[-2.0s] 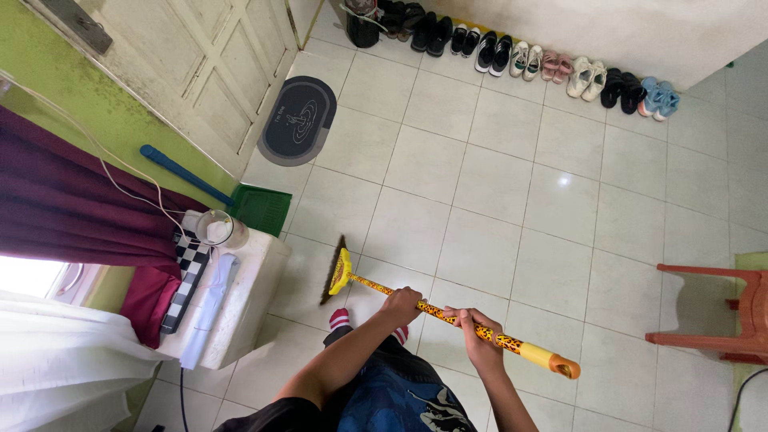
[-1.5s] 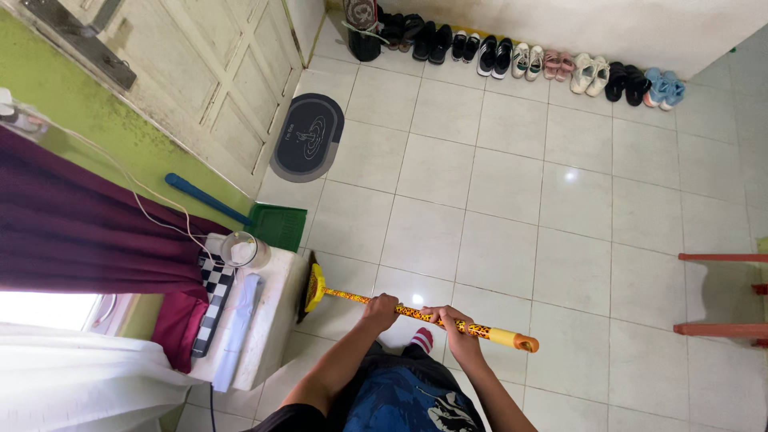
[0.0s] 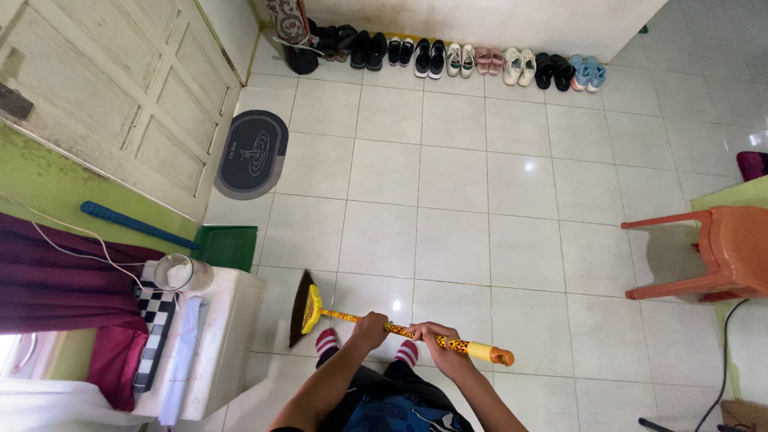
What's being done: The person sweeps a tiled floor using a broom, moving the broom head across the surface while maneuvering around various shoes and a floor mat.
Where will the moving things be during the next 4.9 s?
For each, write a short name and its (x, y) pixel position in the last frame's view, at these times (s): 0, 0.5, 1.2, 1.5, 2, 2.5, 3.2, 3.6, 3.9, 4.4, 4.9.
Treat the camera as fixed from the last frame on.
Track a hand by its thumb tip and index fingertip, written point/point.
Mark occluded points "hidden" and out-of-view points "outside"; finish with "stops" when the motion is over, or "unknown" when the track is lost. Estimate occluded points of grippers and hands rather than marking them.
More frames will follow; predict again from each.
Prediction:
yellow broom with leopard-print handle: (350, 318) (370, 316) (302, 349) (297, 350) (316, 345) (385, 323) (369, 346) (343, 367) (344, 369) (365, 365) (436, 338)
left hand: (391, 328)/(386, 326) (414, 319)/(406, 321) (349, 336)/(344, 340) (346, 343)/(339, 341) (363, 340)/(357, 339) (425, 320)/(421, 322) (408, 331)/(402, 336) (389, 360)/(380, 359) (395, 369)/(383, 359) (405, 366)/(400, 365) (472, 351)/(470, 348)
right hand: (423, 327)/(418, 342) (460, 314)/(451, 331) (373, 329)/(371, 343) (366, 330)/(364, 343) (385, 330)/(381, 342) (454, 316)/(446, 326) (450, 321)/(446, 336) (418, 353)/(407, 358) (419, 357)/(410, 367) (445, 357)/(443, 371) (514, 347)/(512, 360)

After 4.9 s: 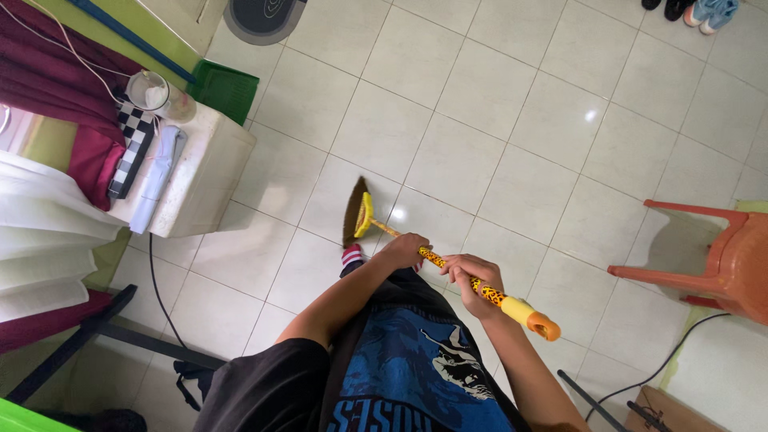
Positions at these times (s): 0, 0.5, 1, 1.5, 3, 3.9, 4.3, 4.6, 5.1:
yellow broom with leopard-print handle: (391, 232) (399, 223) (339, 170) (313, 143) (373, 149) (307, 103) (279, 93) (285, 100) (335, 128)
left hand: (427, 254)/(427, 251) (444, 244)/(445, 240) (380, 203)/(380, 199) (351, 182)/(348, 181) (416, 195)/(403, 190) (355, 144)/(344, 143) (320, 136)/(316, 126) (322, 138)/(319, 127) (365, 166)/(367, 158)
right hand: (457, 267)/(449, 277) (504, 253)/(493, 269) (420, 208)/(408, 221) (381, 179)/(368, 190) (439, 171)/(424, 188) (374, 128)/(361, 143) (332, 107)/(325, 116) (332, 117)/(326, 122) (373, 136)/(370, 156)

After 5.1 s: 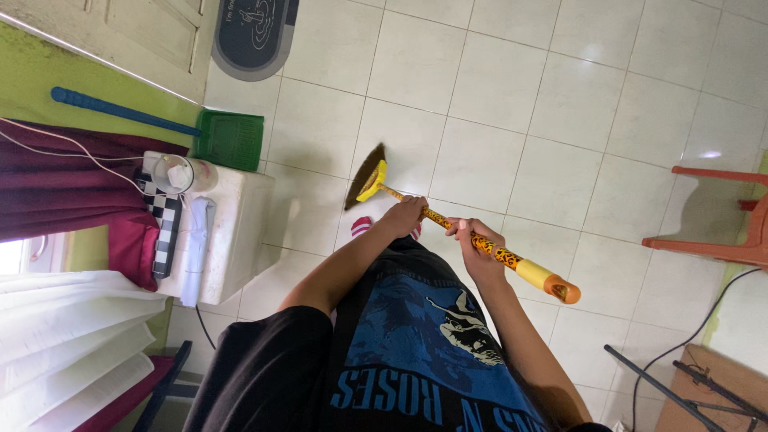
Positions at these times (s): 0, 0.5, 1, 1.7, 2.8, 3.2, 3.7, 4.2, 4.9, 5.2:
yellow broom with leopard-print handle: (397, 196) (401, 208) (359, 185) (296, 131) (368, 130) (337, 110) (317, 97) (306, 90) (305, 91) (332, 104)
left hand: (424, 217)/(423, 207) (436, 224)/(436, 216) (400, 202)/(396, 192) (340, 161)/(336, 149) (402, 168)/(399, 162) (372, 148)/(371, 141) (346, 137)/(349, 130) (340, 134)/(341, 129) (347, 144)/(339, 141) (368, 159)/(367, 154)
right hand: (460, 221)/(458, 240) (496, 238)/(501, 243) (463, 227)/(469, 225) (378, 166)/(374, 171) (453, 156)/(446, 178) (424, 155)/(416, 161) (385, 132)/(379, 134) (374, 124)/(366, 128) (368, 106)/(365, 133) (383, 125)/(373, 144)

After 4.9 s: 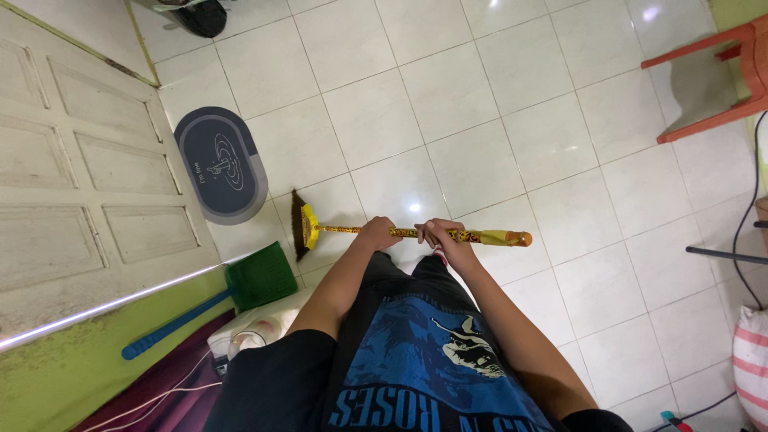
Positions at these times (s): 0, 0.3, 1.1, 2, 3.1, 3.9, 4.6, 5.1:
yellow broom with leopard-print handle: (353, 229) (381, 225) (357, 208) (371, 206) (414, 227) (396, 228) (454, 226) (494, 227)
left hand: (402, 240)/(392, 241) (428, 242)/(422, 237) (401, 220)/(396, 222) (402, 222)/(399, 222) (447, 233)/(441, 232) (431, 235)/(421, 230) (482, 235)/(475, 232) (523, 230)/(517, 228)
right hand: (428, 221)/(439, 243) (452, 230)/(453, 250) (450, 215)/(451, 234) (446, 221)/(440, 236) (520, 232)/(518, 250) (478, 231)/(479, 245) (543, 234)/(546, 248) (606, 233)/(605, 249)

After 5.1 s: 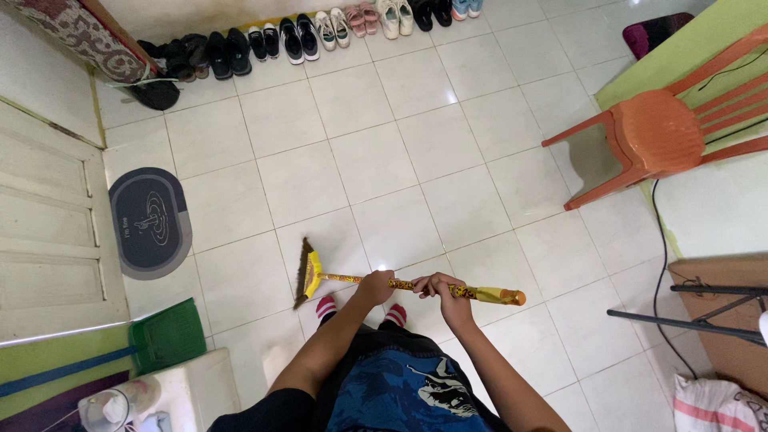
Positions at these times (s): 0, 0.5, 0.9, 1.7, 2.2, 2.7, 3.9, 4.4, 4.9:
yellow broom with leopard-print handle: (353, 278) (331, 289) (320, 290) (348, 294) (421, 291) (413, 310) (352, 368) (361, 371) (392, 353)
left hand: (395, 284)/(392, 282) (375, 289)/(370, 290) (360, 290)/(355, 290) (384, 299)/(381, 296) (452, 299)/(446, 299) (450, 303)/(442, 306) (390, 351)/(386, 348) (399, 356)/(394, 353) (428, 334)/(425, 334)
right hand: (436, 278)/(435, 295) (416, 281)/(416, 297) (387, 289)/(391, 303) (416, 303)/(405, 310) (487, 315)/(487, 327) (509, 311)/(509, 334) (426, 355)/(432, 372) (438, 363)/(446, 378) (469, 351)/(463, 365)

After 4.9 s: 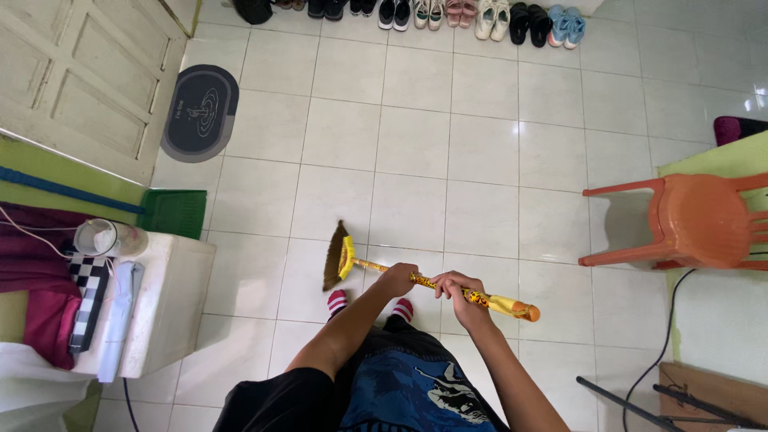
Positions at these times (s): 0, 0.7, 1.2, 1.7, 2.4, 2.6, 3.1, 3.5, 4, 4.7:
yellow broom with leopard-print handle: (378, 268) (357, 259) (303, 231) (291, 226) (346, 239) (353, 240) (323, 220) (275, 176) (264, 164) (295, 170)
left hand: (417, 279)/(414, 279) (404, 268)/(400, 271) (346, 244)/(348, 240) (339, 240)/(339, 236) (393, 254)/(394, 251) (399, 254)/(400, 250) (372, 233)/(373, 234) (322, 198)/(322, 197) (308, 196)/(305, 195) (338, 207)/(342, 206)
right hand: (448, 280)/(438, 291) (448, 274)/(444, 291) (377, 238)/(374, 254) (349, 227)/(352, 242) (405, 239)/(411, 254) (417, 239)/(423, 253) (395, 225)/(398, 240) (338, 183)/(338, 195) (315, 169)/(310, 176) (329, 178)/(325, 184)

